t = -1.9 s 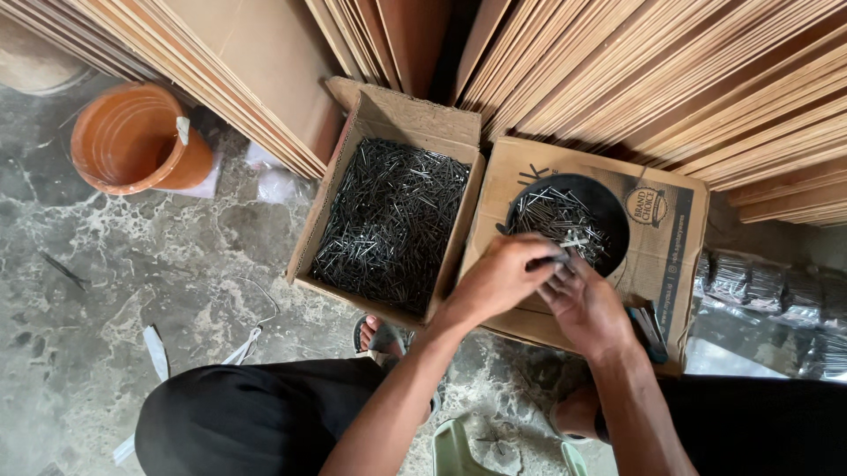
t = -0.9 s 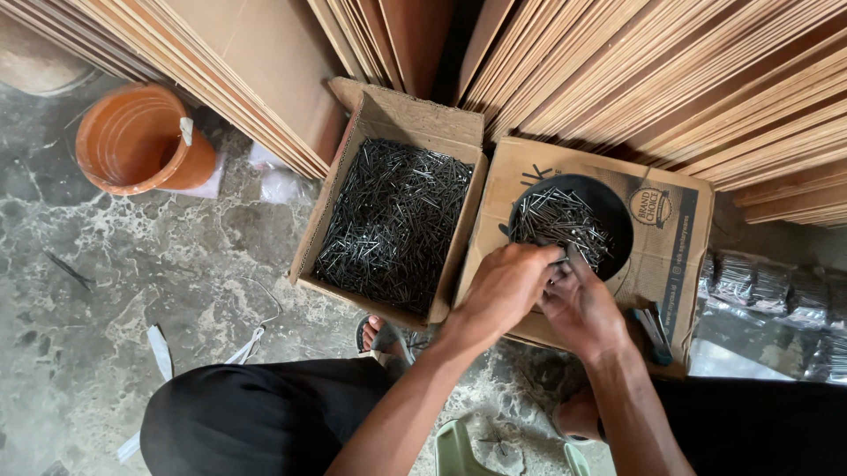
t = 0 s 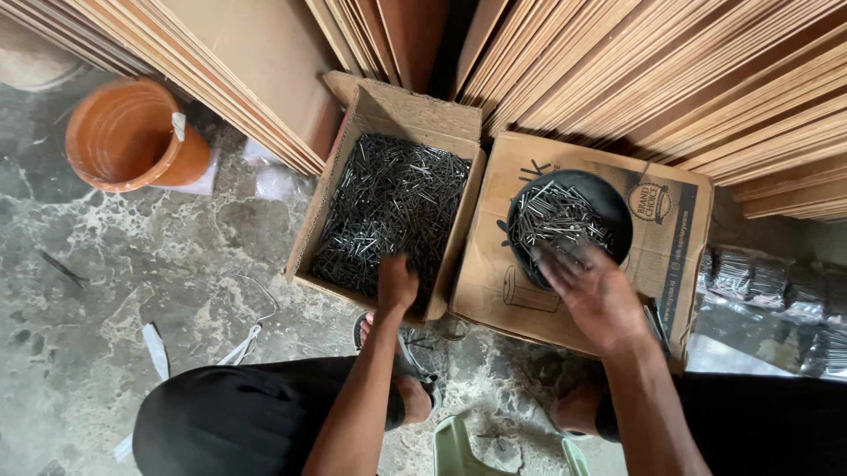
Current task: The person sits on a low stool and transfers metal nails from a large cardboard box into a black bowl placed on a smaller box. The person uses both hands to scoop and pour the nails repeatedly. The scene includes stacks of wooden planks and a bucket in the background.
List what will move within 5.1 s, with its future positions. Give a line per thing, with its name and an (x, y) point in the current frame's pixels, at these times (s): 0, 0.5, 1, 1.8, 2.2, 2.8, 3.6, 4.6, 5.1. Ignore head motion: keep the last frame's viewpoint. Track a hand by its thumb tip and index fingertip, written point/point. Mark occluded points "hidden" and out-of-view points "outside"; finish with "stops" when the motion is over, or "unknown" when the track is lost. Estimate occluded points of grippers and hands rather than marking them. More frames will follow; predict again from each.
handful of metal nails: hidden hidden hidden hidden (396, 270) (383, 231) (586, 252) hidden hidden
left hand: (415, 271)/(411, 262) (412, 295)/(410, 270) (410, 303)/(416, 273) (410, 295)/(414, 294) (406, 277)/(411, 280) (417, 245)/(421, 241) (532, 252)/(536, 231) (418, 295)/(422, 295) (413, 298)/(415, 297)
right hand: (585, 240)/(561, 241) (574, 237)/(561, 220) (570, 242)/(552, 229) (561, 259)/(540, 249) (554, 260)/(535, 250) (545, 263)/(528, 254) (602, 245)/(590, 240) (609, 244)/(588, 236) (591, 246)/(561, 229)

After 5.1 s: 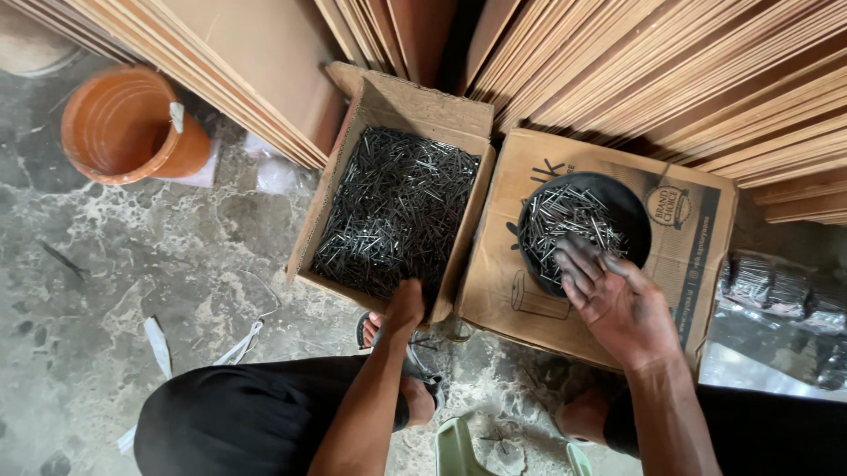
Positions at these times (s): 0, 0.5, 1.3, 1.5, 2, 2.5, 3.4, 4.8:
handful of metal nails: hidden (395, 272) (578, 279) (583, 277) hidden hidden hidden hidden
left hand: (416, 297)/(418, 296) (408, 277)/(409, 275) (559, 293)/(572, 292) (553, 289)/(564, 289) (474, 232)/(471, 218) (420, 287)/(417, 280) (422, 296)/(424, 290) (417, 300)/(418, 293)
right hand: (608, 257)/(575, 237) (590, 265)/(565, 244) (584, 263)/(567, 263) (602, 250)/(581, 265) (628, 243)/(599, 231) (636, 282)/(619, 258) (629, 285)/(630, 283) (565, 238)/(554, 226)

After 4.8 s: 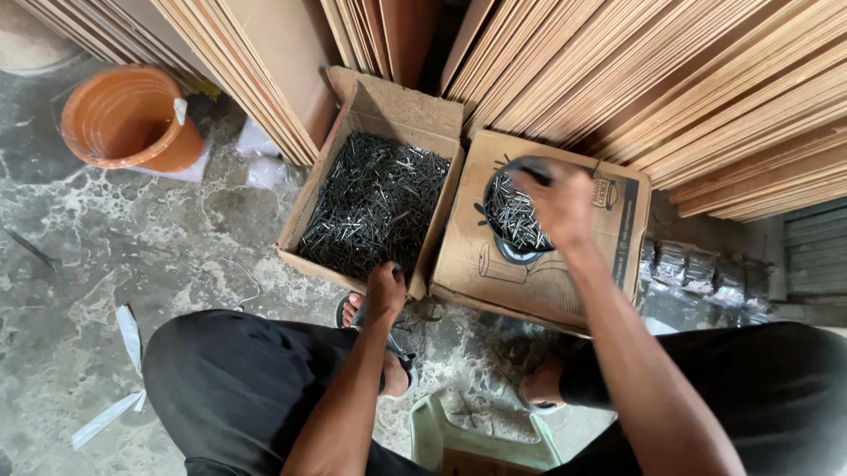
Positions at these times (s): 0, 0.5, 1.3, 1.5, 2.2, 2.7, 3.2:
left hand: (398, 273)/(399, 268) (403, 275)/(404, 265) (400, 274)/(402, 264) (402, 273)/(402, 264) (405, 273)/(405, 265) (482, 255)/(479, 249) (670, 283)/(672, 274)
right hand: (520, 168)/(513, 165) (547, 230)/(553, 225) (564, 219)/(573, 222) (564, 219)/(571, 222) (515, 209)/(518, 187) (607, 220)/(611, 225) (630, 302)/(624, 296)

